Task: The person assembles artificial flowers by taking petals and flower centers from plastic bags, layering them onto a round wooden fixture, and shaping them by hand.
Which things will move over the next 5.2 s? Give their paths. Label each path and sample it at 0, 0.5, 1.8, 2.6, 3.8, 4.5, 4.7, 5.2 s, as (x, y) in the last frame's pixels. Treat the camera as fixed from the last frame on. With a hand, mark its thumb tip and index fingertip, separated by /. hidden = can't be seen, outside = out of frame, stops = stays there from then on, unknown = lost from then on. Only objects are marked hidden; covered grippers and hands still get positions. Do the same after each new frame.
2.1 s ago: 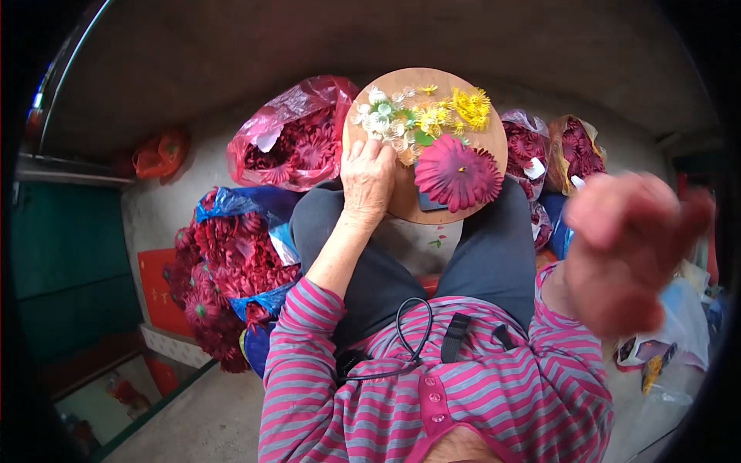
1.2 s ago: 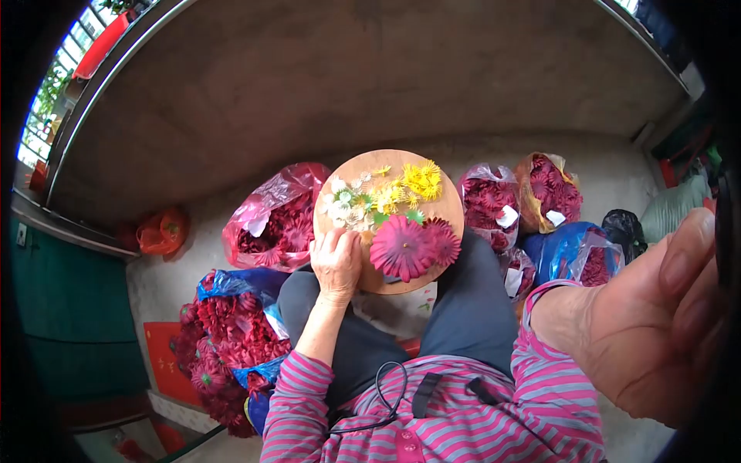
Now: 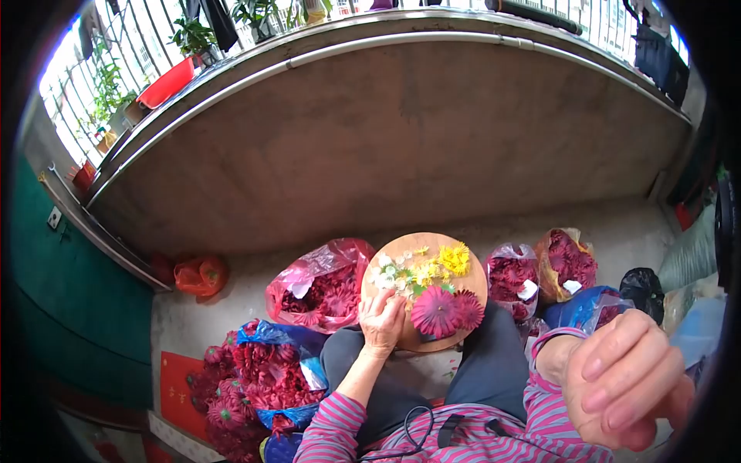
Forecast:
large maroon petal layer: hidden hidden hidden hidden (331, 329) (365, 339) (365, 375) (421, 391)
large maroon petal layer: hidden hidden hidden hidden (333, 299) (291, 344) (292, 363) (387, 370)
left hand: (401, 299)/(401, 294) (398, 314)/(405, 310) (438, 311)/(435, 307) (316, 314)/(311, 307) (335, 307)/(332, 304) (286, 351)/(289, 343) (287, 372)/(288, 367) (363, 367)/(373, 363)
right hand: (619, 365)/(613, 343) (431, 322)/(421, 310) (450, 311)/(447, 303) (347, 388)/(339, 377) (340, 330)/(332, 325) (358, 323)/(351, 322) (351, 355)/(349, 361) (402, 365)/(401, 366)

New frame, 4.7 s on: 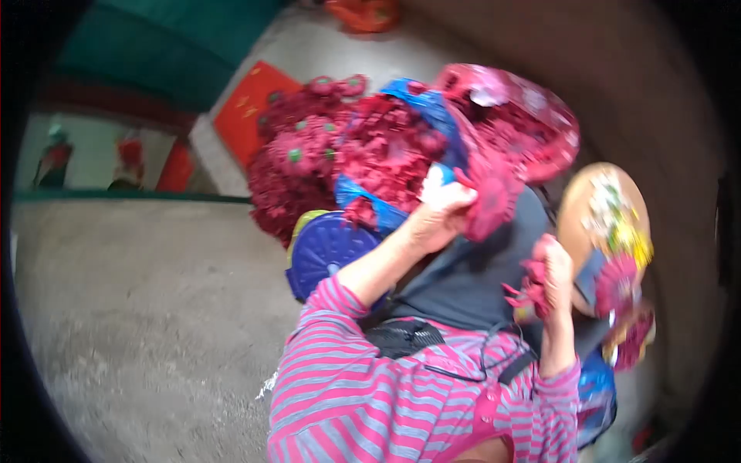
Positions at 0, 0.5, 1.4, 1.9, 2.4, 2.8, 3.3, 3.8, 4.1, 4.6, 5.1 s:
large layered maroon flower head: (617, 284) (617, 284) (617, 284) (617, 284) (617, 284) (617, 284) (617, 284) (620, 289) (622, 292) (625, 298) (623, 306)
large maroon petal layer: (533, 281) (555, 356) (607, 351) (603, 342) (582, 364) (553, 360) (558, 343) (624, 331) (616, 303) (626, 296) (623, 306)
large maroon petal layer: (491, 194) (569, 316) (633, 313) (625, 310) (625, 310) (625, 310) (625, 310) hidden hidden hidden hidden
left hand: (472, 195)/(477, 189) (564, 292)/(568, 296) (633, 289)/(631, 292) (627, 283)/(625, 283) (580, 352)/(581, 342) (560, 350)/(559, 349) (557, 333)/(559, 332) (620, 330)/(621, 324) (617, 297)/(616, 297) (620, 306)/(629, 300) (604, 231)/(604, 230)
right hand: (544, 251)/(535, 251) (578, 325)/(571, 318) (636, 321)/(634, 314) (634, 315)/(631, 308) (615, 350)/(615, 334) (589, 361)/(581, 341) (559, 363)/(554, 356) (628, 347)/(627, 344) (624, 314)/(622, 308) (620, 311)/(635, 299) (634, 255)/(638, 245)

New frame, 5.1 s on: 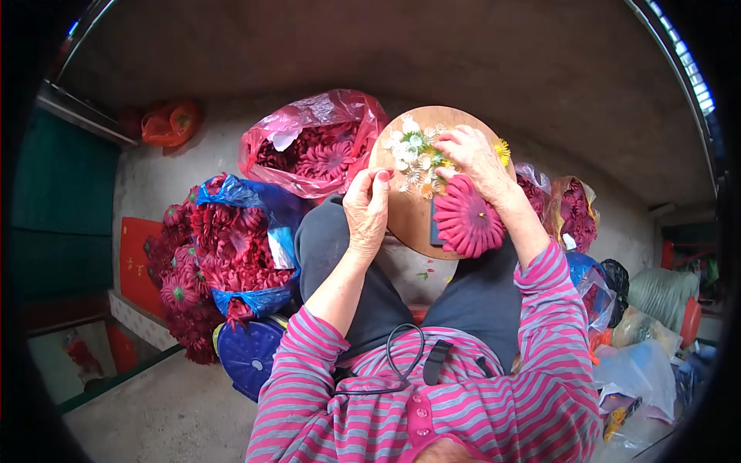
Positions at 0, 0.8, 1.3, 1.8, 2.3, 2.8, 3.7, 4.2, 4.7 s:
large layered maroon flower head: (468, 215) (468, 215) (468, 215) (475, 213) (477, 218) (519, 211) hidden hidden hidden
large maroon petal layer: (468, 215) (468, 215) (468, 215) (475, 213) (477, 218) (519, 211) hidden hidden hidden
green plastic calyx: (440, 157) (484, 159) (477, 209) (479, 211) (478, 217) (503, 209) hidden hidden hidden
small yellow flower center: (457, 131) (457, 131) (457, 131) (457, 131) (457, 131) (457, 131) (457, 131) (457, 131) (460, 110)
left hand: (384, 177)/(389, 174) (379, 170)/(386, 169) (392, 182)/(394, 177) (440, 207)/(440, 194) (476, 223)/(474, 207) (501, 220)/(501, 197) (325, 233)/(330, 219) (405, 180)/(410, 165) (384, 167)/(386, 155)
right hand: (446, 161)/(442, 150) (492, 166)/(486, 171) (490, 211)/(487, 217) (499, 216)/(498, 213) (489, 220)/(485, 211) (532, 250)/(529, 233) (518, 196)/(516, 185) (504, 151)/(507, 143) (470, 118)/(467, 114)

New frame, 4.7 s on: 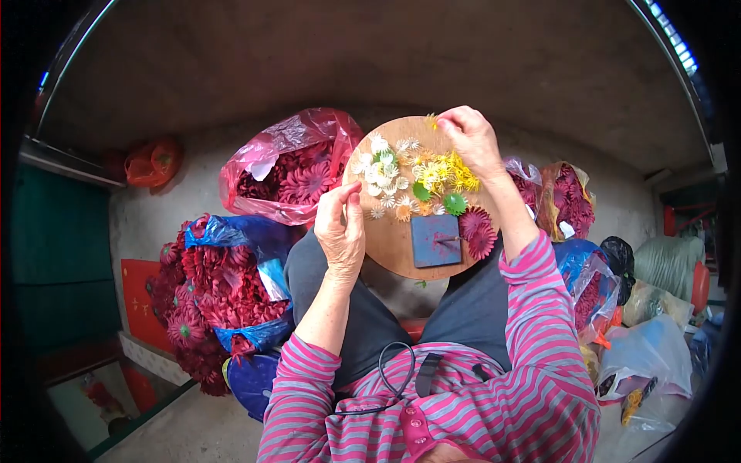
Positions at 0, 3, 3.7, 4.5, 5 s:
small yellow flower center: (432, 120) (460, 236) (440, 238) (451, 232) (451, 232)
small maroon petal layer: (477, 230) (477, 230) (477, 230) (478, 226) (454, 283)
right hand: (444, 128)/(440, 124) (474, 247)/(473, 236) (434, 238)/(432, 228) (489, 246)/(492, 237) (472, 301)/(474, 290)

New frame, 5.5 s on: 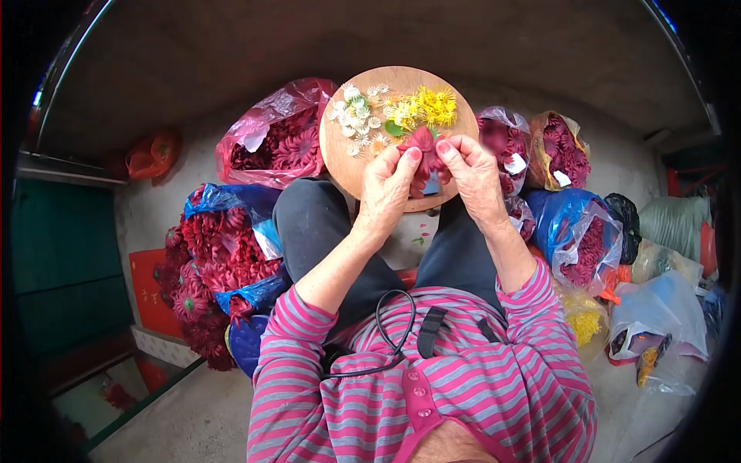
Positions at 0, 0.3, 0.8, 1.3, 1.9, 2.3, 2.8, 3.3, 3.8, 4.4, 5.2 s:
yellow fringed stamen ring: hidden hidden hidden hidden (438, 95) (430, 91) (429, 84) (423, 126) (426, 151) (420, 158) (420, 158)
left hand: (415, 157)/(423, 158) (416, 149)/(425, 155) (408, 159)/(413, 165) (390, 169)/(394, 162) (378, 152)/(385, 146) (416, 92)/(419, 84) (414, 75)/(421, 85) (412, 127)/(412, 134) (415, 150)/(416, 159) (394, 160)/(394, 156) (429, 227)/(433, 221)
right hand: (442, 154)/(436, 152) (441, 148)/(434, 150) (430, 157)/(426, 155) (430, 165)/(431, 143) (450, 87)/(452, 84) (448, 88)/(447, 82) (441, 82)/(441, 69) (438, 126)/(431, 122) (438, 148)/(433, 145) (446, 141)/(444, 132) (504, 190)/(506, 180)

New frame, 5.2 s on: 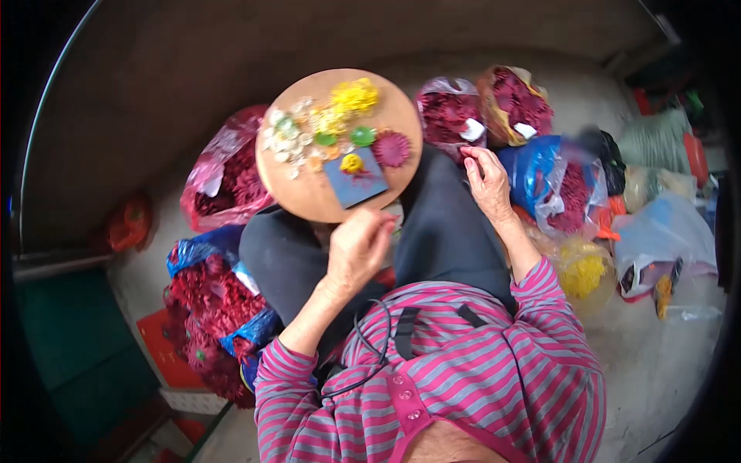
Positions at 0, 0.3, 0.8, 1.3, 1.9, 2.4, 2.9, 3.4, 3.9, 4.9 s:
medium maroon petal layer: hidden hidden (466, 117) (481, 115) (462, 121) (480, 128) (480, 132) (486, 130) (453, 192) (360, 158)
medium maroon petal layer: hidden hidden (515, 89) (515, 89) (515, 89) (514, 99) (529, 98) (538, 122) (477, 191) (354, 161)
left hand: (390, 229)/(392, 221) (500, 208)/(501, 205) (488, 145)/(489, 146) (471, 124)/(471, 127) (458, 120)/(463, 126) (474, 123)/(474, 125) (476, 127)/(476, 129) (482, 125)/(484, 127) (457, 192)/(456, 189) (349, 154)/(356, 158)
right hand: (466, 166)/(466, 156) (492, 166)/(490, 165) (465, 118)/(467, 117) (487, 123)/(481, 127) (489, 133)/(485, 138) (510, 108)/(513, 108) (530, 102)/(528, 104) (536, 126)/(528, 124) (476, 191)/(464, 190) (377, 151)/(379, 161)

